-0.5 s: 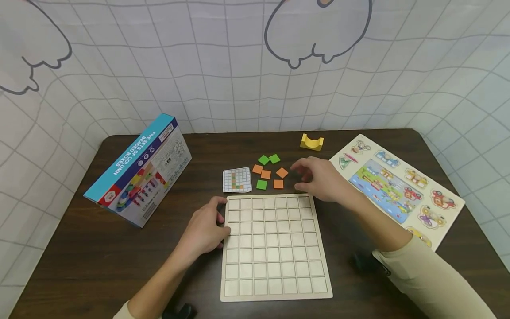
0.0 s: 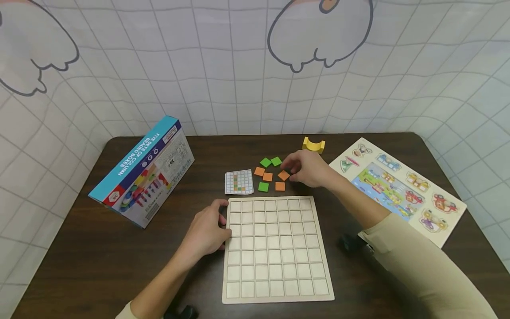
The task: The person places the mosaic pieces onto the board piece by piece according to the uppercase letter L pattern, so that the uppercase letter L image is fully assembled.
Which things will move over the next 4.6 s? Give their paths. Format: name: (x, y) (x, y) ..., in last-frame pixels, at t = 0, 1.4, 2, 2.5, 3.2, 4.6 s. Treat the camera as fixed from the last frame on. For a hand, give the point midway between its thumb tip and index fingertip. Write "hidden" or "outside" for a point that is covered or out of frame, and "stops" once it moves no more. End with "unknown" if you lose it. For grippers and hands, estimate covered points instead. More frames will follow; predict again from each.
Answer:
orange square mosaic tile: (284, 175) (285, 174) (286, 173) (287, 177) (283, 188) (263, 211)
right hand: (285, 173) (282, 174) (283, 174) (284, 178) (279, 189) (261, 211)

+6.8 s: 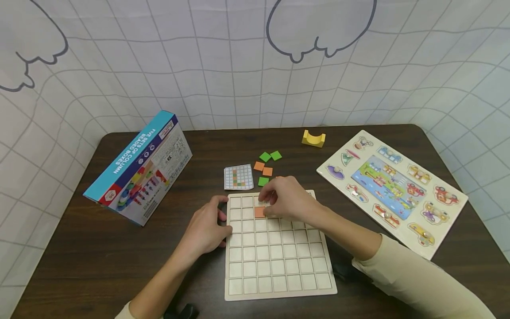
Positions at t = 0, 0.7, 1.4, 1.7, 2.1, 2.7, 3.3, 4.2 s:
right hand: (262, 206) (267, 195) (262, 181) (262, 181) (261, 183) (261, 184) (262, 184) (264, 191)

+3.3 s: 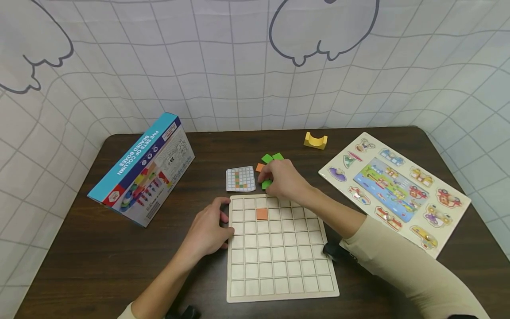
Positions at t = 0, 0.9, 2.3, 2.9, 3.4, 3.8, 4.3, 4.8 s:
green square mosaic tile: (266, 184) (269, 191) (267, 215) (264, 222) (263, 223) stops
right hand: (264, 186) (266, 192) (264, 217) (260, 223) stops

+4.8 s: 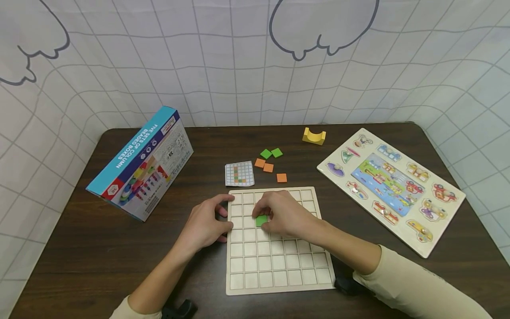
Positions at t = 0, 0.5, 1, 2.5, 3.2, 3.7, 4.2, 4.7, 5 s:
right hand: (260, 220) (259, 218) (261, 211) (278, 178) stops

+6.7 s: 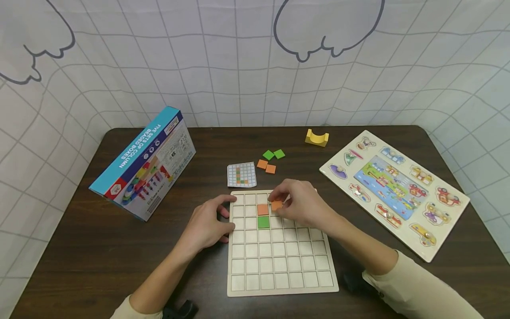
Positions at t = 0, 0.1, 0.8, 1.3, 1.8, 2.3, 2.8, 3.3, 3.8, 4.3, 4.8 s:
orange square mosaic tile: (277, 206) (276, 207) (270, 223) (266, 231) (265, 234) stops
right hand: (273, 205) (272, 207) (265, 223) (262, 231) (261, 232) (261, 233) (260, 233) (261, 229) (263, 222) (270, 202) (276, 185)

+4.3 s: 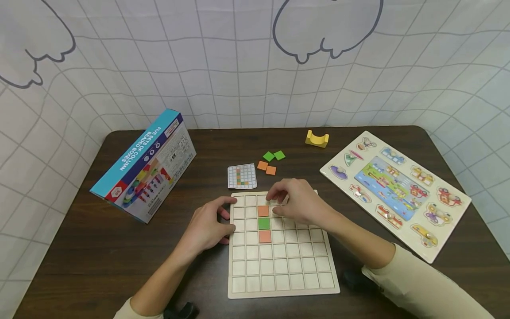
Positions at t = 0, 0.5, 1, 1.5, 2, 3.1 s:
right hand: (270, 204) (276, 186) (280, 167) (281, 156) (278, 156) (275, 158)

